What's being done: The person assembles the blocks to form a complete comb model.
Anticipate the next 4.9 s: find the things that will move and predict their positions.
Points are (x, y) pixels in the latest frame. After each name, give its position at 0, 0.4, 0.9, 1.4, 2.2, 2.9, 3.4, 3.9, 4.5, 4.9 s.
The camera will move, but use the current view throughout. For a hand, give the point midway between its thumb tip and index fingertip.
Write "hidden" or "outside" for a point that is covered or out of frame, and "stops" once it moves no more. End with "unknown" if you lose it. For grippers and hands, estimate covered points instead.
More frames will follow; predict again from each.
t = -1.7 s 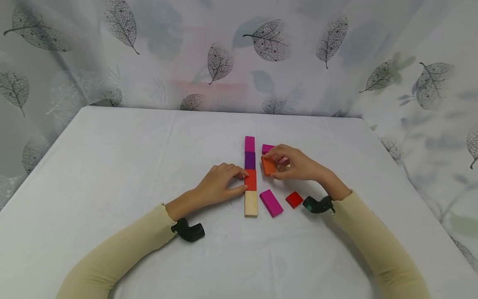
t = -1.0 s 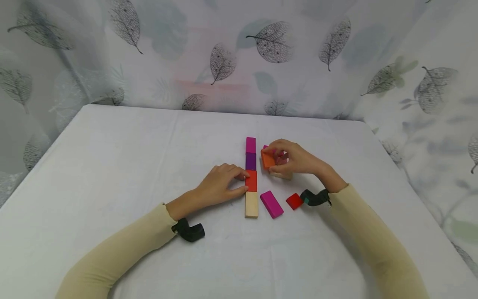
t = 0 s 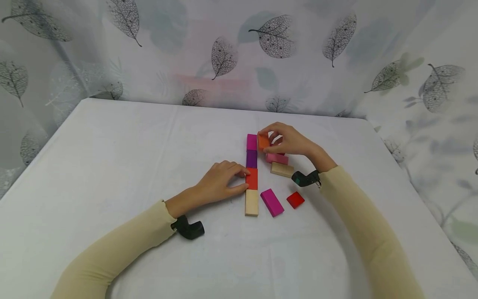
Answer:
orange block: (264, 142) (262, 139) (258, 135) (257, 131) (254, 128) stops
right hand: (265, 143) (263, 140) (259, 136) (258, 132) stops

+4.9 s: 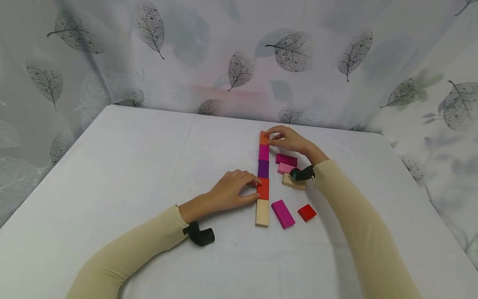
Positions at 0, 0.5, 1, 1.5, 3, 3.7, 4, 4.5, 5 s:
magenta block: (286, 159) (286, 159) (286, 159) (286, 159) (286, 157) (287, 156) (286, 155) (283, 151) (281, 147)
right hand: (269, 139) (274, 139) (280, 142) (283, 148) (286, 156) (285, 156) (283, 154) (281, 151) (280, 147)

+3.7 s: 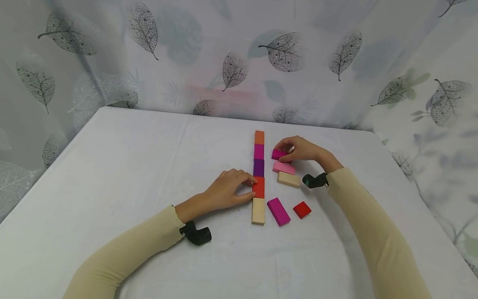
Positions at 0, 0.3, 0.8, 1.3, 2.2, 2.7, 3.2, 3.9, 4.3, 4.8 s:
magenta block: (282, 155) (280, 154) (278, 150) (275, 147) (275, 141) (273, 138) stops
right hand: (279, 155) (278, 153) (276, 150) (274, 146) (274, 140) (272, 138) (271, 137) (271, 137) (271, 136) (267, 137)

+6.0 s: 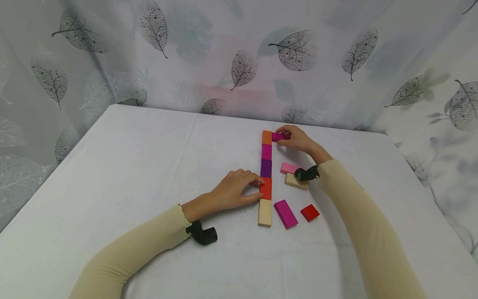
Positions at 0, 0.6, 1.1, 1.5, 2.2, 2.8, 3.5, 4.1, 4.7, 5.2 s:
right hand: (279, 137) (281, 136) (283, 137) (286, 137) (287, 143) (287, 148) (286, 156) (285, 164) (288, 163) (290, 165)

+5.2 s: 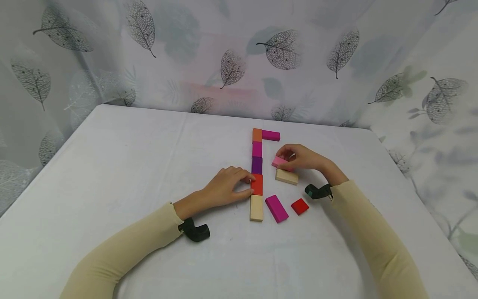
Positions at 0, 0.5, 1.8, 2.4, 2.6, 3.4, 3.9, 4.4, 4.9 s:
light pink block: (282, 164) (283, 163) (278, 159) (276, 154) (274, 153) (272, 149) stops
right hand: (280, 162) (282, 162) (278, 159) (275, 155) (274, 153) stops

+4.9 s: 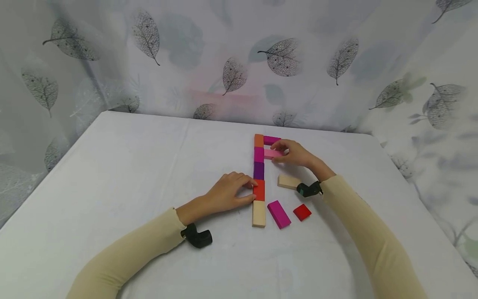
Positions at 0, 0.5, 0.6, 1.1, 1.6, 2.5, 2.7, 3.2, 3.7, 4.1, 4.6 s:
right hand: (275, 155) (281, 155) (281, 155) (285, 155) (287, 158) (289, 165) (290, 166) (290, 169) (290, 177) (290, 181) (289, 182)

